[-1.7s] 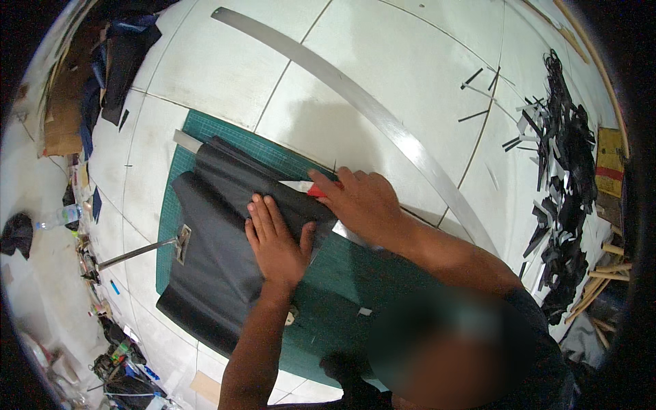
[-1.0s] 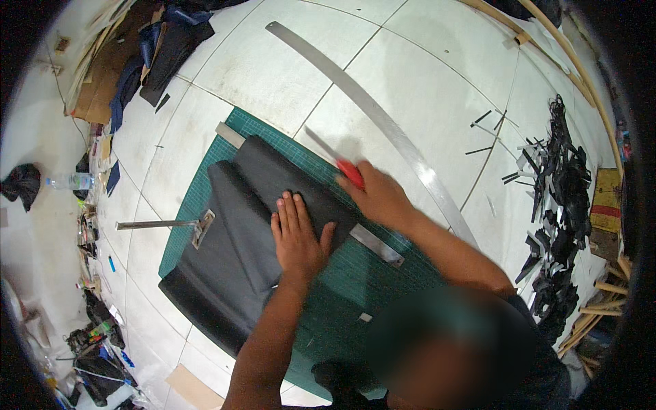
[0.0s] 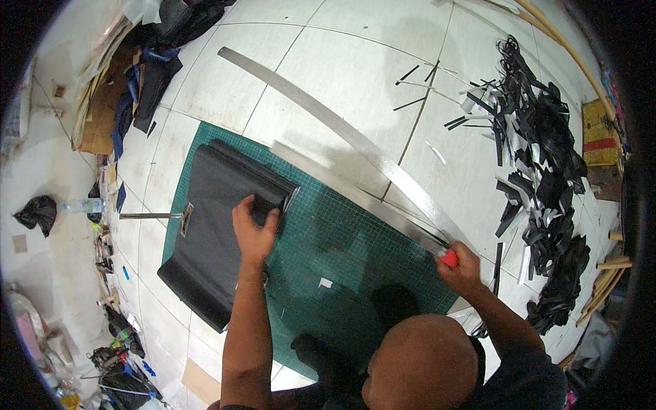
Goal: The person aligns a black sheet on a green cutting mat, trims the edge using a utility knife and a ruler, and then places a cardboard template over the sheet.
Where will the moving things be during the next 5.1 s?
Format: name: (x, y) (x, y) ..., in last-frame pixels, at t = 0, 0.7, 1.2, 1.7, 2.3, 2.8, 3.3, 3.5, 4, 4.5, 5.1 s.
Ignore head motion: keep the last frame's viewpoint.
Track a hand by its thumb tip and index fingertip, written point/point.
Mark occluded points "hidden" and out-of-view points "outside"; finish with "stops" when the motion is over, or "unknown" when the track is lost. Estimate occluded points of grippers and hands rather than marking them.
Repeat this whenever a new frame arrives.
clipped stack of black sheets: (217, 228) (216, 226) (217, 226) (217, 224) (214, 221) (219, 216) (218, 216) (216, 215) (217, 214) (217, 209) (220, 213)
red utility knife: (448, 257) (469, 290) (462, 290) (415, 277) (300, 187) (316, 188) (318, 184) (334, 194) (323, 200) (307, 188) (235, 146)
shorter steel ruler: (359, 197) (379, 241) (372, 250) (337, 233) (293, 200) (300, 203) stops
left hand: (272, 209)/(252, 199) (283, 203)/(261, 185) (278, 205)/(263, 186) (279, 201)/(260, 183) (265, 193)/(239, 175) (273, 196)/(245, 177) (277, 196)/(246, 177) (273, 198)/(245, 176) (273, 198)/(245, 177) (278, 199)/(247, 179) (279, 200)/(249, 180)
right hand: (438, 263)/(448, 250) (462, 299)/(471, 285) (456, 299)/(463, 286) (411, 284)/(421, 275) (299, 202)/(311, 191) (306, 202)/(320, 195) (308, 198)/(323, 192) (330, 204)/(343, 193) (332, 210)/(331, 189) (313, 198)/(312, 176) (237, 150)/(239, 134)

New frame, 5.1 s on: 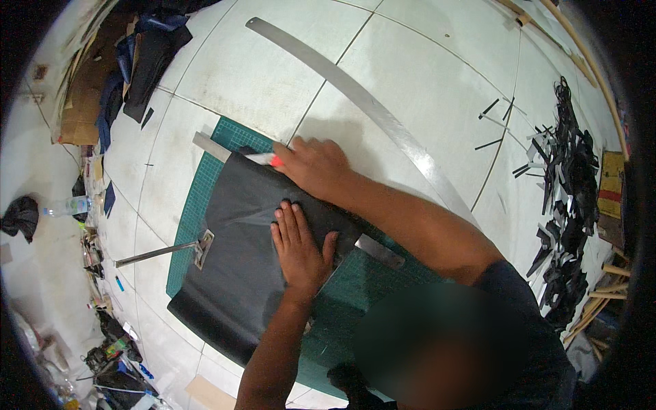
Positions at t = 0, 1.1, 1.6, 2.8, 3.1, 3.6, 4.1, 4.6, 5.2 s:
clipped stack of black sheets: (253, 249) (278, 263) (271, 265) (205, 252) (223, 283) (263, 273) (258, 253) (287, 265) (303, 280)
red utility knife: (275, 161) (398, 155) (389, 160) (386, 166) (397, 169) (396, 162) (424, 178) (505, 309) (494, 332)
shorter steel ruler: (373, 249) (338, 96) (343, 102) (330, 105) (335, 108) (324, 100) (350, 119) (442, 245) (432, 278)
left hand: (329, 234)/(293, 207) (277, 223)/(299, 180) (280, 231)/(289, 188) (157, 187)/(153, 179) (161, 258)/(161, 258) (213, 331)/(222, 329) (221, 327)/(227, 321) (222, 263)/(200, 235) (371, 244)/(334, 240)
right hand: (278, 167)/(280, 143) (403, 164)/(411, 158) (398, 170)/(403, 160) (397, 178)/(404, 162) (404, 178)/(411, 162) (403, 172)/(410, 158) (423, 187)/(435, 179) (495, 311)/(505, 304) (486, 332)/(495, 327)

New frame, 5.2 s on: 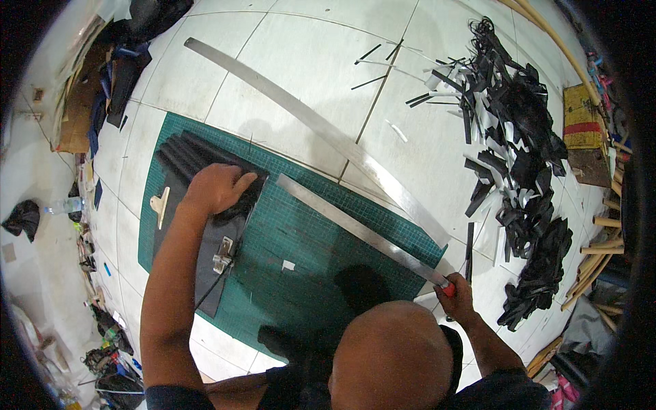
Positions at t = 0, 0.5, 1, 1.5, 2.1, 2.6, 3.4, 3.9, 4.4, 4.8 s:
clipped stack of black sheets: (203, 210) (193, 205) (195, 205) (190, 210) (192, 211) (194, 209) (193, 199) stops
red utility knife: (447, 288) (447, 283) (444, 281) (327, 222) (288, 177) (315, 191) (297, 187) (286, 179) (250, 158) (204, 135)
shorter steel ruler: (361, 231) (357, 231) (347, 232) (279, 195) (277, 186) (286, 191) stops
left hand: (252, 177)/(231, 182) (265, 186)/(243, 165) (258, 188)/(244, 173) (232, 179)/(217, 165) (255, 186)/(227, 168) (257, 189)/(228, 170) (259, 190)/(229, 173) stops
right hand: (437, 289)/(447, 282) (434, 286)/(445, 276) (431, 286)/(443, 276) (327, 233)/(336, 217) (287, 185)/(302, 171) (326, 201)/(318, 179) (309, 198)/(298, 175) (300, 186)/(287, 164) (259, 165)/(254, 146) (209, 139)/(208, 123)

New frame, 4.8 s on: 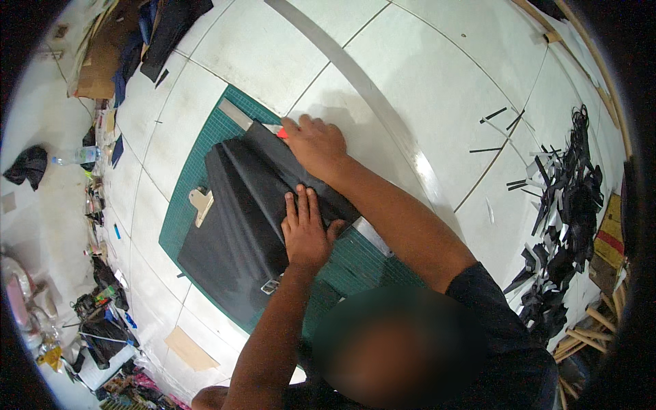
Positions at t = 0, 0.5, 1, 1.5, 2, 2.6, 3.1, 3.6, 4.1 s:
clipped stack of black sheets: (251, 215) (248, 225) (250, 236) (257, 234) (255, 238) (249, 227) (253, 230) (252, 224) (252, 219)
red utility knife: (281, 133) (360, 200) (423, 219) (475, 327) (459, 317) (359, 209) (399, 232) (387, 222) (374, 218)
shorter steel ruler: (369, 234) (234, 119) (366, 140) (412, 258) (395, 262) (240, 124) (371, 235) stops
left hand: (341, 221)/(308, 190) (336, 217)/(305, 187) (303, 216)/(283, 202) (341, 222)/(325, 202) (341, 223)/(327, 204) (330, 206)/(301, 179) (333, 206)/(306, 179) unknown
right hand: (287, 141)/(289, 119) (352, 215)/(370, 197) (418, 231)/(431, 216) (462, 326)/(474, 324) (448, 319)/(459, 316) (359, 219)/(369, 208) (393, 243)/(406, 226) (396, 234)/(395, 210) (382, 230)/(381, 204)

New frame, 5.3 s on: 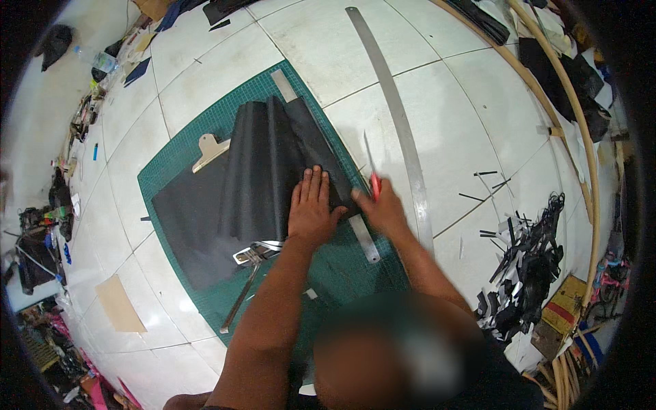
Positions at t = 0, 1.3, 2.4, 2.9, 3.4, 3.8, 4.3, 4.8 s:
red utility knife: (374, 182) (421, 348) (390, 228) (382, 230) (381, 230) (374, 219) (364, 199) (356, 179)
shorter steel ruler: (362, 236) (373, 271) (360, 232) stops
left hand: (343, 207)/(323, 173) (333, 213)/(329, 187) (335, 206)/(322, 170) stops
right hand: (356, 192)/(374, 186) (410, 346)/(420, 346) (380, 233)/(391, 228) (384, 239)/(390, 223) (381, 236)/(388, 216) (375, 227)/(382, 206) (365, 209)/(373, 189) (355, 188)/(364, 170)

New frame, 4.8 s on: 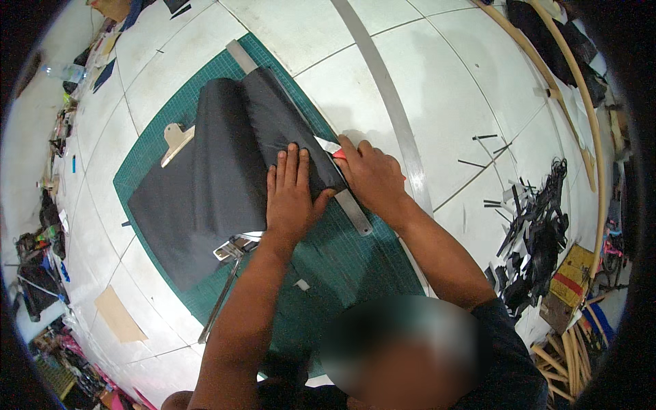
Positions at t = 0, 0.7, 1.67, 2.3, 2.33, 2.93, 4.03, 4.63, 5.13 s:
clipped stack of black sheets: (226, 176) hidden (220, 193) (228, 191) (227, 191) (220, 181) (220, 182) (222, 178) (223, 170)
red utility knife: (337, 153) (335, 76) (443, 302) (429, 334) (429, 333) (354, 226) (375, 217) (366, 207) (355, 187)
shorter steel ruler: (352, 210) (352, 210) (388, 205) (365, 258) (363, 257) (335, 200) (353, 217) stops
right hand: (338, 163)/(346, 141) (320, 83)/(339, 84) (429, 301)/(442, 298) (416, 336)/(428, 331) (416, 335)/(427, 331) (347, 232)/(360, 225) (382, 229)/(384, 207) (371, 218)/(374, 193) (364, 203)/(365, 175)

